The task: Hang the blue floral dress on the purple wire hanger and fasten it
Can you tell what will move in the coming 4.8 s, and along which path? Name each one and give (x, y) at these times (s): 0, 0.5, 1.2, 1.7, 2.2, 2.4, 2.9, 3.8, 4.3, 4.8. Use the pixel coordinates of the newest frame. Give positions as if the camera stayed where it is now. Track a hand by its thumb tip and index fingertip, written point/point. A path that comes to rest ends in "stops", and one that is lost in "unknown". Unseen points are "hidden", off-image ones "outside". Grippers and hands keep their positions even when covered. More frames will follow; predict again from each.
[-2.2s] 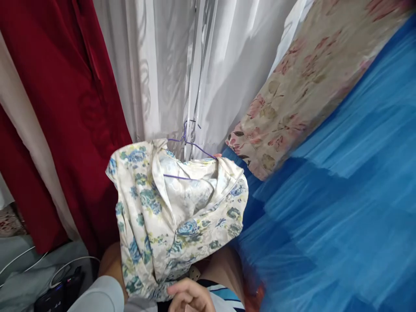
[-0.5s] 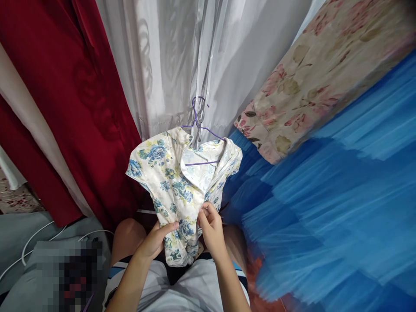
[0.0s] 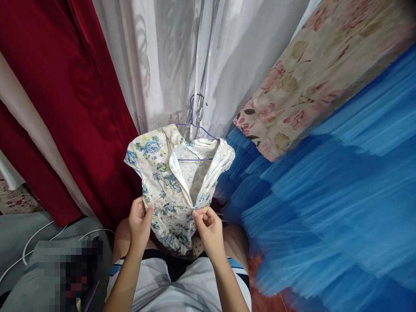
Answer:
blue floral dress: (177, 191) (184, 185) (184, 186) (185, 179) (189, 181) (189, 183) (188, 183) (187, 185) (191, 185) (190, 188)
left hand: (153, 204)/(147, 196) (184, 216)/(186, 213) (188, 216)/(191, 214) (187, 190)/(191, 181) (198, 209)/(205, 211) (200, 210)/(212, 209) (198, 212)/(208, 211) (190, 208)/(199, 210) (186, 131)/(188, 132) (190, 141)/(194, 144)
right hand: (194, 212)/(196, 218) (191, 217)/(193, 223) (190, 220)/(192, 230) (193, 218)/(195, 228) (196, 216)/(198, 215) (199, 213)/(199, 214) (196, 214)/(195, 215) (201, 221)/(204, 230) (204, 226)/(211, 239) (201, 180)/(198, 185)

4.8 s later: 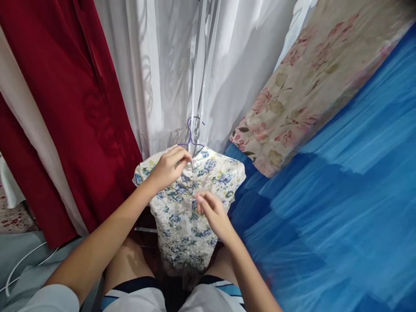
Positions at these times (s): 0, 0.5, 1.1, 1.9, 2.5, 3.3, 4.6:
blue floral dress: (187, 206) (183, 195) (184, 192) (185, 240) (224, 231) (186, 211) (190, 206)
purple wire hanger: (191, 144) (191, 144) (191, 144) (191, 144) (191, 144) (191, 144) (185, 150)
left hand: (187, 161)/(191, 163) (185, 165)/(190, 164) (134, 159)/(129, 159) (199, 202)/(195, 208) (199, 241)/(197, 244) (156, 206)/(154, 211) (157, 158)/(164, 150)
right hand: (199, 198)/(196, 203) (189, 169)/(188, 178) (185, 200)/(186, 208) (193, 246)/(191, 234) (240, 181)/(240, 180) (205, 156)/(208, 160) (236, 172)/(220, 177)

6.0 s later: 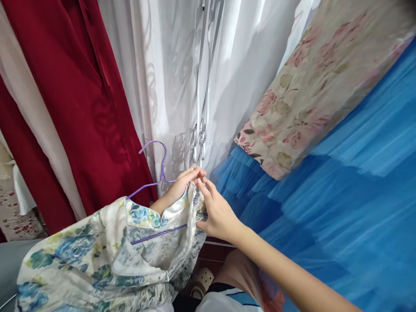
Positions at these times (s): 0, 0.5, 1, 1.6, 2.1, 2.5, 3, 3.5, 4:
blue floral dress: (120, 260) (193, 210) (195, 207) (198, 212) (196, 210) (201, 210) (210, 203) (203, 211) (205, 213)
purple wire hanger: (158, 195) (218, 149) (205, 149) (208, 155) stops
right hand: (196, 220)/(198, 180) (239, 182)/(243, 158) (236, 177)/(236, 151) (225, 202)/(229, 178) (200, 237)/(201, 244) (207, 244)/(210, 255) (207, 244)/(206, 254) (219, 174)/(216, 178) (211, 173)/(211, 178)

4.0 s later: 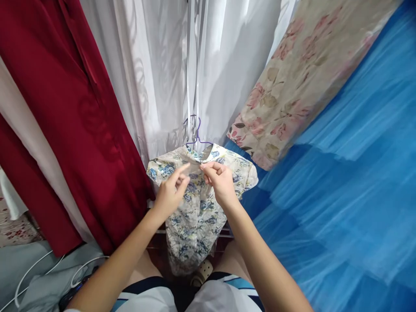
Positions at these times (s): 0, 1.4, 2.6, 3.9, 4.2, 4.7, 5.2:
blue floral dress: (196, 204) (211, 208) (212, 243) (198, 193) (196, 197) (206, 202) (194, 199)
left hand: (191, 183)/(193, 171) (187, 190)/(190, 193) (175, 239)/(181, 240) (170, 157)/(172, 153) (168, 156)/(169, 153) (156, 158)/(157, 160) (145, 165)/(148, 166)
right hand: (201, 166)/(202, 171) (217, 222)/(223, 225) (218, 223)/(217, 221) (239, 165)/(245, 152) (233, 158)/(244, 167) unknown

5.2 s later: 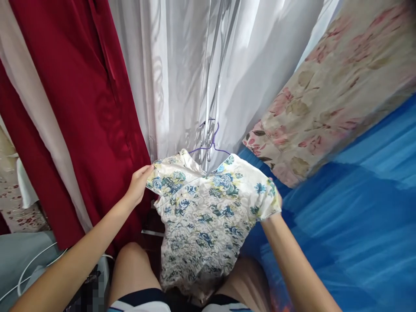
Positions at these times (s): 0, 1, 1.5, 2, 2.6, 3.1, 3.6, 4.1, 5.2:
blue floral dress: (207, 212) hidden hidden (190, 220) (189, 213) (198, 208) (198, 211) (197, 213) (194, 202)
purple wire hanger: (212, 152) hidden hidden (205, 160) stops

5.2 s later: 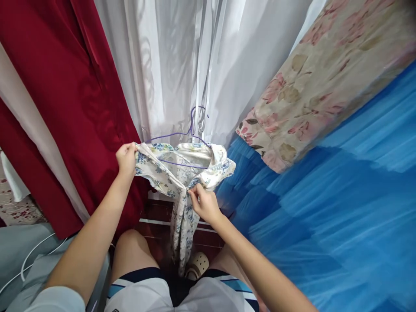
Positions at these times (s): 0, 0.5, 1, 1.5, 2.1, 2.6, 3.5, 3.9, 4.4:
blue floral dress: (185, 189) (199, 219) (213, 262) (188, 204) (189, 182) (193, 192) (158, 228) (105, 253) (184, 197)
purple wire hanger: (185, 145) (185, 145) (185, 145) (185, 145) (188, 139) (192, 140) (142, 153) (140, 178) (213, 141)
left hand: (137, 144)/(138, 149) (192, 194)/(192, 199) (206, 243)/(207, 233) (158, 180)/(162, 181) (154, 140)/(157, 141) (160, 143)/(158, 141) (159, 153)/(161, 144) (184, 170)/(185, 159) (161, 154)/(172, 156)
right hand: (190, 193)/(191, 195) (195, 236)/(193, 224) (227, 209)/(225, 214) (216, 150)/(215, 158) (219, 156)/(214, 155) (241, 160)/(239, 167) (198, 207)/(185, 191) (190, 202)/(187, 169) (235, 177)/(243, 157)

